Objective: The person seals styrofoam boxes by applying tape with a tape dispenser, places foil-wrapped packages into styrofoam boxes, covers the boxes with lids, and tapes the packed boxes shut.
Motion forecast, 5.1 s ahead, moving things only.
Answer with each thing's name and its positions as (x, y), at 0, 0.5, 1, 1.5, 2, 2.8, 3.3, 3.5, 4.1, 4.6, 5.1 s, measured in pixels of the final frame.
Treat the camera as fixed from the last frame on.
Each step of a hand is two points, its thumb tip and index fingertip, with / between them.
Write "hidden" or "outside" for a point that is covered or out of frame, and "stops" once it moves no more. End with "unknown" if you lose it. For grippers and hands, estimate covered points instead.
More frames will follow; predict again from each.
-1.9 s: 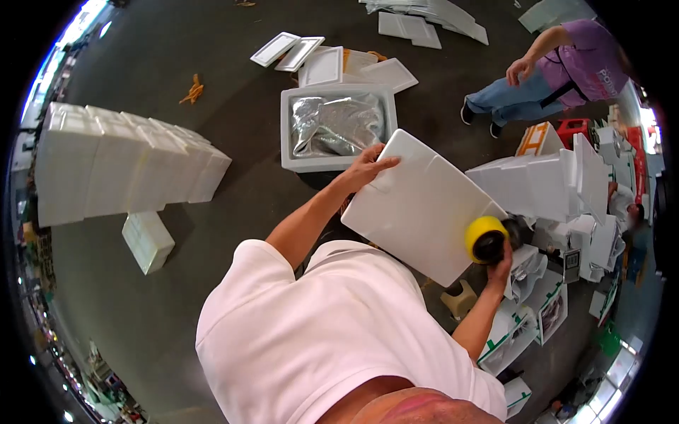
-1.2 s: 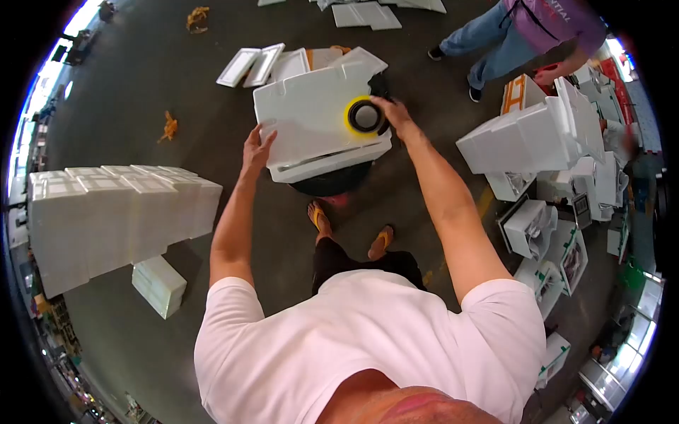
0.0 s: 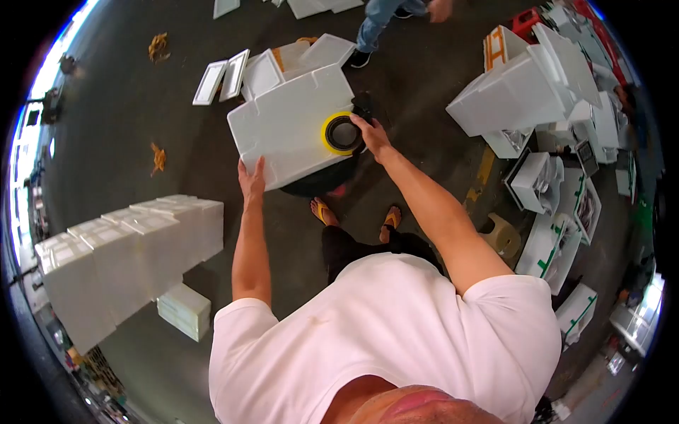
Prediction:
white styrofoam lid: (292, 127) (315, 126) (328, 124) (322, 116) (322, 122) (313, 128) (313, 128) (313, 128) (314, 129) (313, 127) (311, 118)
white styrofoam box: (296, 136) (311, 130) (321, 130) (315, 125) (316, 130) (309, 132) (309, 133) (309, 133) (310, 134) (309, 132) (306, 125)
tape dispenser with yellow roll: (343, 132) (433, 162) (418, 162) (389, 133) (434, 171) (452, 209) (444, 219) (445, 217) (442, 205) (445, 191) (424, 120)
left hand: (262, 159)/(247, 156) (361, 152)/(369, 115) (358, 151)/(371, 117) (360, 151)/(375, 126) (358, 148)/(371, 121) (361, 137)/(367, 107) unknown
right hand: (353, 116)/(357, 118) (456, 159)/(442, 154) (433, 147)/(428, 138) (397, 117)/(403, 110) (452, 165)/(445, 161) (468, 204)/(458, 203) (458, 213)/(451, 212) (454, 227)/(445, 225) (455, 204)/(446, 205) (459, 179)/(448, 179) (438, 104)/(433, 102)

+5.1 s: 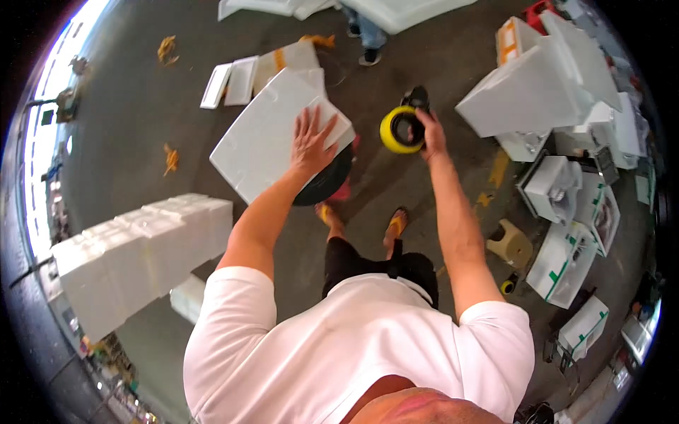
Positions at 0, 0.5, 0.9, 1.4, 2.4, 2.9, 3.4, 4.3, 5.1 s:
white styrofoam lid: (278, 136) (284, 129) (289, 137) (276, 133) (275, 140) (279, 147) (283, 155) (290, 144) (292, 135)
white styrofoam box: (281, 140) (288, 133) (292, 141) (281, 137) (281, 143) (285, 150) (290, 158) (296, 145) (295, 139)
tape dispenser with yellow roll: (403, 128) (385, 143) (407, 183) (422, 163) (349, 123) (369, 179) (357, 133) (383, 207) (365, 208)
left hand: (336, 143)/(336, 115) (336, 144)/(339, 116) (334, 148)/(338, 118) (331, 152)/(336, 122) (324, 118)/(314, 91) unknown
right hand: (418, 109)/(414, 107) (381, 120)/(378, 112) (415, 164)/(417, 157) (427, 141)/(421, 139) (344, 104)/(343, 92) (357, 166)/(347, 148) (347, 112)/(343, 103) (373, 193)/(363, 171) (358, 189)/(355, 173)

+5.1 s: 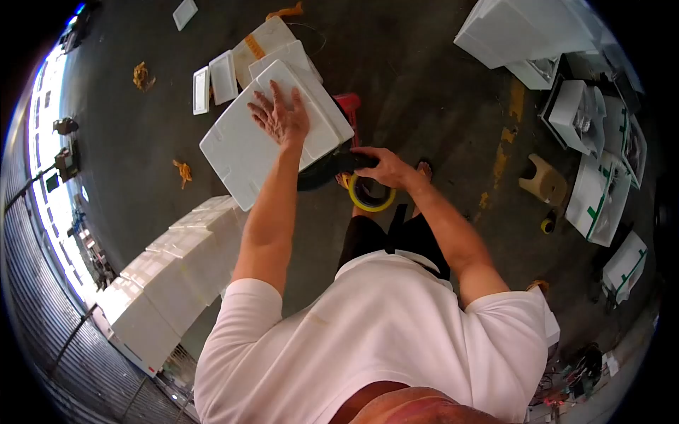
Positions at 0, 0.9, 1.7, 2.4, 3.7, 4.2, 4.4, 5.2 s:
white styrofoam lid: (273, 132) (269, 136) (261, 157) (277, 146) (267, 132) (263, 142) stops
white styrofoam box: (277, 136) (288, 140) (283, 156) (301, 147) (288, 136) (274, 146) (273, 139) (269, 139)
tape dispenser with yellow roll: (371, 189) (385, 122) (373, 147) (365, 124) (373, 151) (388, 173) (473, 231) (412, 126)
left hand: (298, 90)/(273, 80) (320, 139)/(313, 103) (276, 113)/(245, 101) (319, 122)/(300, 90) (292, 82)/(250, 87) (278, 82)/(246, 87) (252, 102)/(244, 93) (225, 192)/(231, 188)
right hand: (358, 171)/(352, 152) (388, 98)/(389, 86) (361, 134)/(353, 119) (359, 113)/(355, 99) (369, 140)/(375, 127) (400, 161)/(415, 161) (490, 235)/(484, 234) (424, 129)/(421, 124)

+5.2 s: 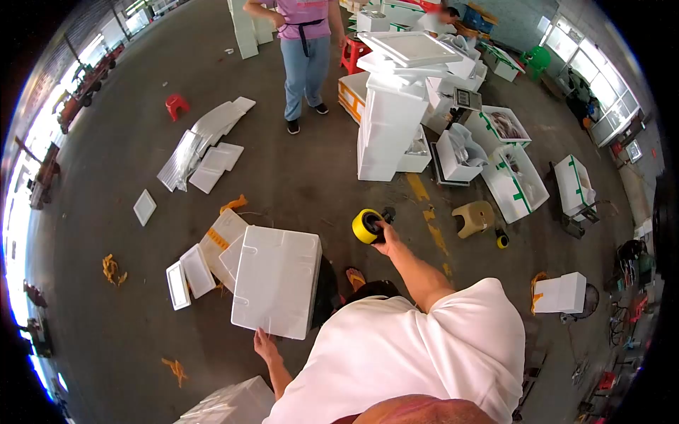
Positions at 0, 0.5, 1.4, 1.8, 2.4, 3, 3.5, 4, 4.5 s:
white styrofoam lid: (274, 282) (275, 281) (275, 282) (275, 281) (250, 253) (231, 275) (224, 288) (254, 266) (296, 236)
white styrofoam box: (279, 282) (278, 282) (279, 283) (279, 281) (292, 272) (271, 280) (272, 289) (281, 280) (329, 242)
tape dispenser with yellow roll: (369, 226) (415, 266) (388, 234) (330, 224) (328, 203) (314, 226) (312, 268) (352, 260) (367, 242)
left hand: (258, 328)/(260, 327) (263, 331)/(263, 330) (234, 325)/(229, 333) (225, 308)/(235, 309) (231, 308)/(234, 304) (244, 296)/(250, 289) (235, 295)/(241, 289) (247, 258)/(232, 259) (314, 258)/(307, 234)
right hand: (377, 221)/(373, 223) (423, 264)/(423, 268) (397, 233)/(387, 235) (334, 223)/(332, 229) (332, 209)/(323, 213) (320, 228)/(315, 221) (317, 263)/(313, 262) (356, 256)/(346, 255) (361, 228)/(355, 228)

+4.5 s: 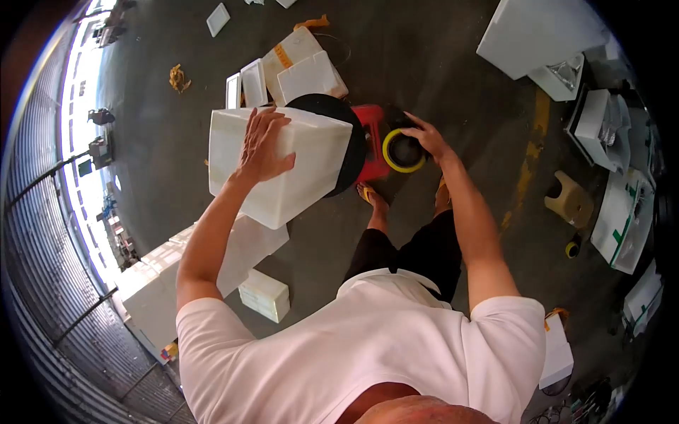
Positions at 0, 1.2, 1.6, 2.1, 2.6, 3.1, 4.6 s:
white styrofoam lid: (215, 154) (239, 131) (243, 130) (237, 133) (344, 149) (210, 154) (206, 153)
white styrofoam box: (278, 162) (301, 138) (305, 138) (298, 140) (290, 151) (269, 165) (254, 170)
tape dispenser with yellow roll: (404, 149) (379, 157) (360, 130) (350, 133) (375, 206) (365, 146) (350, 150)
left hand: (291, 154)/(287, 120) (267, 111)/(256, 90) (275, 112)/(261, 92) (267, 108)/(253, 91) (235, 104)/(216, 105) (292, 155)/(281, 116) (293, 160)/(285, 134)
right hand: (404, 127)/(401, 119) (366, 145)/(359, 132) (351, 120)/(347, 109) (342, 121)/(338, 110) (362, 191)/(356, 176) (366, 122)/(370, 110) (330, 137)/(321, 124)

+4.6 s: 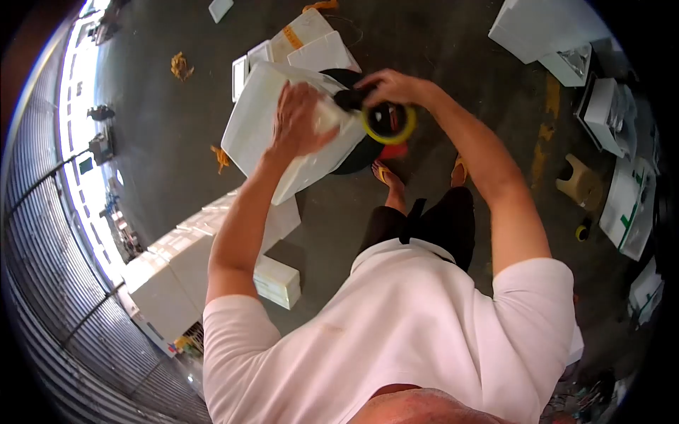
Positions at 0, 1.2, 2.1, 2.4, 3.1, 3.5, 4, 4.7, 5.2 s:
white styrofoam lid: (239, 111) (303, 99) (251, 83) (265, 77) (322, 87) (343, 92) (341, 133) (363, 150) (313, 81)
white styrofoam box: (294, 130) (273, 134) (300, 119) (318, 115) (327, 121) (324, 137) (331, 117) (320, 119) (318, 120)
tape dispenser with yellow roll: (387, 118) (383, 134) (401, 133) (424, 137) (402, 118) (428, 145) (424, 127) (412, 162) (396, 102)
left hand: (332, 125)/(325, 96) (212, 92)/(201, 98) (320, 176)/(290, 167) (359, 153)/(372, 122) (319, 71)/(300, 47) (275, 80)/(253, 84) (321, 51)/(290, 44) (293, 61)/(261, 58) (263, 74)/(239, 90)
right hand: (368, 103)/(356, 91) (394, 117)/(400, 106) (413, 114)/(401, 115) (417, 118)/(415, 103) (391, 101)/(386, 87) (417, 134)/(408, 117) (414, 117)/(406, 99) (404, 152)/(399, 137) (407, 94)/(423, 91)

